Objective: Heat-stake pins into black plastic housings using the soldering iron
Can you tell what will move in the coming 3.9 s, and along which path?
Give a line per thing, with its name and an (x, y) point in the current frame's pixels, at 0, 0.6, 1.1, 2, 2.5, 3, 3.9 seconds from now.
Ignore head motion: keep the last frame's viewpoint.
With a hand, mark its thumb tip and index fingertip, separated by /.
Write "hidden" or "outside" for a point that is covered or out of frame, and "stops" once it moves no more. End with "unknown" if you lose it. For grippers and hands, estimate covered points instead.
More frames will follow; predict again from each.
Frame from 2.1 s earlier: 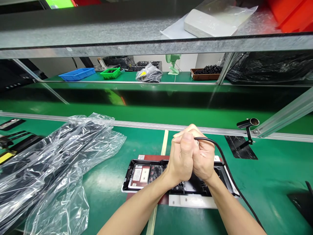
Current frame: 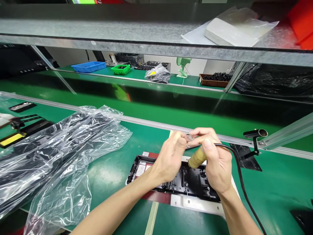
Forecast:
yellow-handled soldering iron: (200, 156) (197, 157) (194, 158) (195, 159) (196, 159) (198, 161) (197, 163)
left hand: (185, 139)/(192, 148) (177, 171)/(169, 178) (177, 175)/(172, 178) stops
right hand: (204, 140)/(189, 147) (210, 137)/(201, 152) (206, 137)/(198, 153) (209, 139)/(200, 155) (210, 141)/(200, 156) (211, 144)/(201, 158) (209, 146)/(200, 160)

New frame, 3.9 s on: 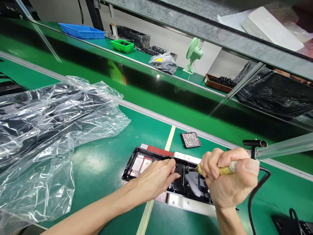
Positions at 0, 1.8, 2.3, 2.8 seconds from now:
yellow-handled soldering iron: (222, 170) hidden outside (290, 146)

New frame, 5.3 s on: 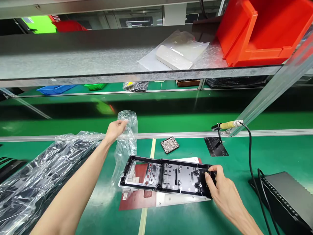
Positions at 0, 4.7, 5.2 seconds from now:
black plastic housing: (167, 178) (178, 109) (178, 109)
black plastic housing: hidden outside (165, 226)
clear plastic bag: (124, 145) (186, 112) (186, 112)
clear plastic bag: hidden outside (153, 224)
right hand: (207, 173)/(209, 174) outside (208, 185)/(211, 178)

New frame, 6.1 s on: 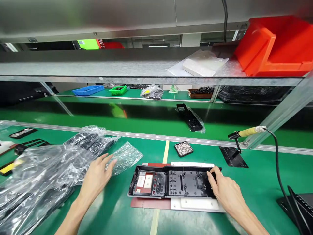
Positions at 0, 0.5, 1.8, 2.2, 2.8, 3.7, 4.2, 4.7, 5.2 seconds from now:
yellow-handled soldering iron: (247, 132) (247, 132) (250, 133) (277, 132) (283, 156) (226, 171) (219, 171) (218, 171) (217, 169)
clear plastic bag: (76, 163) (92, 168) stops
left hand: (117, 162)/(115, 157) (167, 162)/(169, 158) (191, 159)/(193, 162) (205, 189)/(206, 191) (200, 190)/(207, 189) unknown
right hand: (210, 173)/(212, 176) (203, 177)/(210, 176) (243, 133)/(257, 135) (276, 127)/(279, 124) (306, 142)/(287, 144) (227, 155)/(226, 173) (217, 157)/(215, 175) (218, 158)/(215, 171) (216, 158)/(214, 170)

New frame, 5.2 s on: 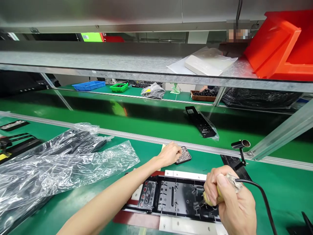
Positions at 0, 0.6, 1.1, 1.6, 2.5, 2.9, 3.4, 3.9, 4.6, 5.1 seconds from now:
left hand: (180, 154)/(180, 158) (186, 152)/(184, 156) (187, 167)/(184, 174) (195, 185)/(194, 190) (189, 189)/(195, 192) (185, 166)/(188, 166) (180, 157)/(179, 162) (178, 153)/(179, 156) (173, 200)/(176, 201) (172, 203)/(179, 205)

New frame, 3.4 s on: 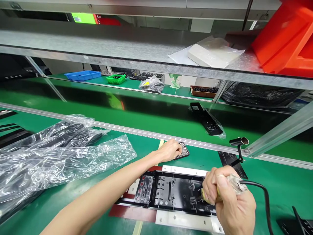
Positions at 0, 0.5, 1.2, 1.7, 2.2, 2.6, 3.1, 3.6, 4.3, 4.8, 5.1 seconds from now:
left hand: (178, 152)/(177, 157) (177, 148)/(177, 152) (170, 195)/(173, 196) (169, 197)/(176, 200) (164, 200)/(175, 200) (172, 159)/(174, 160) (175, 150)/(174, 155) (174, 149)/(174, 152) (176, 181)/(176, 184) (172, 183)/(176, 180) (170, 185)/(176, 182)

